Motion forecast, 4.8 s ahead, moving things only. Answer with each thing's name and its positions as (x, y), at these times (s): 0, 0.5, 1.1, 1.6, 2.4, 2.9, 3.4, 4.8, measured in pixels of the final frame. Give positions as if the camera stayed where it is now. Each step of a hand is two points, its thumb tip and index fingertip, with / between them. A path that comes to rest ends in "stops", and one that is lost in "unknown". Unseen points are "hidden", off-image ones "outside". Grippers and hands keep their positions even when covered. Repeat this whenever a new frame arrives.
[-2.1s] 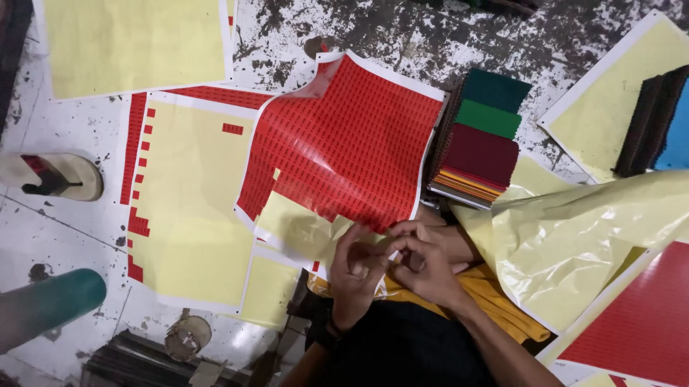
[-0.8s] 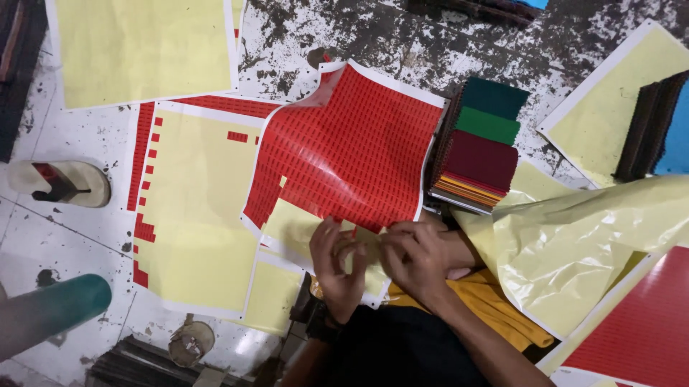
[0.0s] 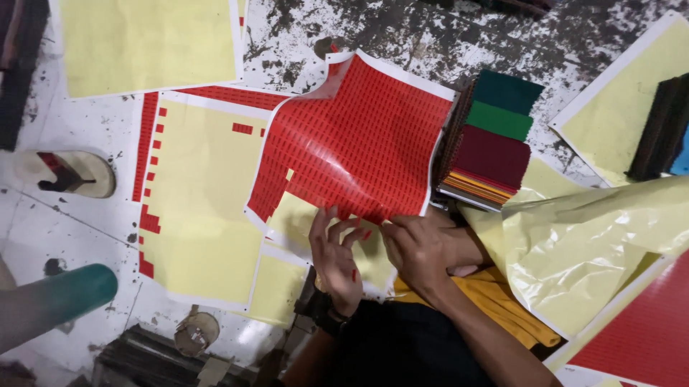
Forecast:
small red sticker: hidden hidden hidden (499, 72) (485, 76) (492, 77) hidden hidden
left hand: (324, 246)/(321, 208) (422, 188)/(448, 179) (532, 150)/(545, 159) (466, 87)/(478, 78) (469, 87)/(480, 83) (462, 78)/(483, 62) (482, 89)/(511, 62) (464, 75)/(485, 59)
right hand: (386, 229)/(384, 230) (471, 217)/(475, 205) (545, 182)/(543, 172) (510, 76)/(503, 79) (489, 92)/(489, 88) (515, 81)/(514, 87) (511, 87)/(507, 83) (515, 92)/(513, 92)

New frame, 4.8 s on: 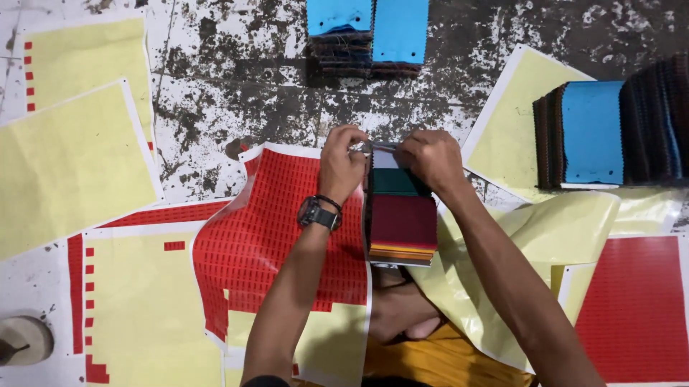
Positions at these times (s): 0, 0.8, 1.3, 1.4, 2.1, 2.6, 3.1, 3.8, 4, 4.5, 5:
left hand: (354, 155)/(366, 140) (358, 159)/(369, 139) (363, 158)/(375, 152) (365, 157)/(376, 151) (346, 150)/(356, 133) (358, 149)/(366, 127) (372, 154)/(383, 134) (367, 161)/(376, 156) (367, 161)/(380, 157) (365, 144)/(370, 132) (391, 134)/(400, 131)
right hand: (409, 151)/(407, 152) (395, 153)/(391, 156) (384, 154)/(383, 154) (386, 159)/(385, 155) (394, 156)/(391, 138) (393, 185)/(391, 170) (391, 169)/(388, 167) (386, 154)/(383, 154) (398, 158)/(396, 142) (390, 196)/(390, 178) (379, 172)/(375, 169)

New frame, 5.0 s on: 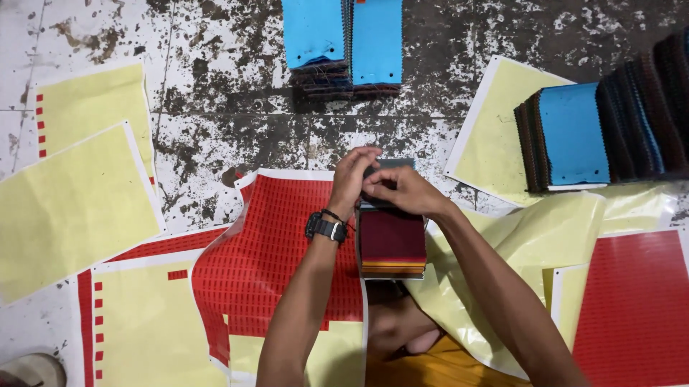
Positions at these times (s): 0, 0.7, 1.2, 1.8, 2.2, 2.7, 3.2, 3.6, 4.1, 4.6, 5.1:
small red sticker: hidden hidden hidden hidden hidden (365, 185) (368, 166) (370, 168) hidden hidden hidden
left hand: (372, 152)/(381, 149) (355, 171)/(352, 157) (368, 168)/(360, 156) (372, 170)/(370, 163) (340, 139)/(356, 137) (355, 143)/(356, 134) (367, 171)/(358, 155) (365, 171)/(360, 157) (363, 171)/(368, 165) (372, 202)/(370, 182) (318, 223)/(320, 209)
right hand: (362, 190)/(359, 187) (376, 169)/(375, 169) (387, 172)/(381, 160) (389, 171)/(390, 166) (386, 208)/(385, 202) (371, 188)/(369, 186) (376, 172)/(374, 173) (390, 167)/(381, 155) (393, 204)/(395, 198) (389, 206)/(395, 207) (382, 237)/(374, 225)

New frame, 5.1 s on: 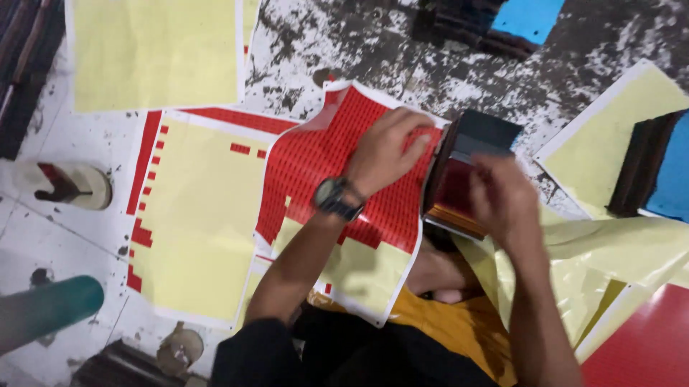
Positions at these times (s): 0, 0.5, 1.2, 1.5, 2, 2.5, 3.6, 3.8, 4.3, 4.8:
left hand: (427, 138)/(435, 125) (345, 239)/(344, 233) (366, 267)/(356, 249) (362, 259)/(365, 247) (341, 249)/(334, 245) (368, 266)/(357, 245) (348, 254)/(337, 230) (352, 254)/(339, 226) (352, 254)/(342, 232) (353, 254)/(329, 231)
right hand: (475, 179)/(473, 164) (365, 252)/(378, 231) (375, 259)/(376, 250) (384, 278)/(374, 260) (362, 248)/(374, 225) (370, 258)/(369, 258) (366, 248)/(377, 225) (368, 244)/(374, 227) (371, 245)/(373, 241) (366, 244)/(376, 226)

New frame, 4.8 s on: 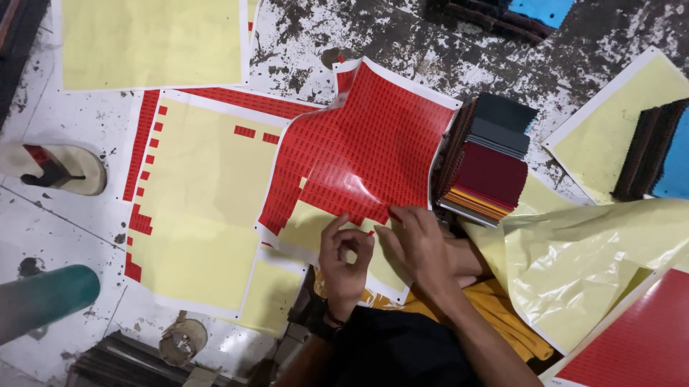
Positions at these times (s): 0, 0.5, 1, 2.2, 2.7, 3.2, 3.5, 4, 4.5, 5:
left hand: (370, 237)/(345, 214) (363, 236)/(347, 220) (377, 245)/(352, 212) (358, 237)/(335, 213) (360, 239)/(337, 214) (358, 233)/(326, 212) (357, 234)/(328, 215) (356, 234)/(330, 215) (324, 234)/(313, 207) (311, 233)/(310, 210)
right hand: (381, 227)/(392, 209) (385, 226)/(385, 220) (387, 247)/(390, 238) (378, 219)/(382, 214) (380, 222)/(386, 220) (371, 223)/(380, 206) (371, 223)/(375, 212) (373, 222)/(371, 215) (361, 281)/(362, 270) (361, 267)/(365, 253)

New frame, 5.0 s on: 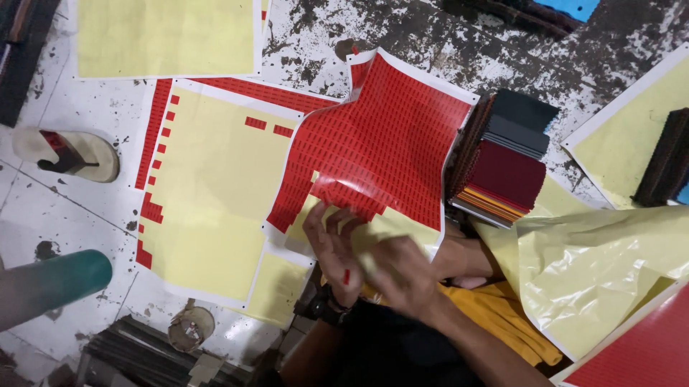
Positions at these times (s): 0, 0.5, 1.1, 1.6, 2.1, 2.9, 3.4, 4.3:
small red sticker: (347, 276) (340, 275) (344, 269) (350, 273) (344, 270) (346, 271) (384, 239) hidden
left hand: (321, 229)/(321, 206) (330, 257)/(315, 210) (327, 232)/(328, 205) (334, 234)/(337, 213) (344, 269)/(338, 214) (332, 231)/(335, 208) (367, 186)/(375, 162) (547, 136)/(551, 143)
right hand: (372, 266)/(376, 251) (376, 215)/(379, 206) (376, 224)/(379, 211) (384, 226)/(383, 210) (381, 211)/(388, 203) (376, 212)/(382, 210) (396, 245)/(413, 217) (564, 184)/(563, 177)

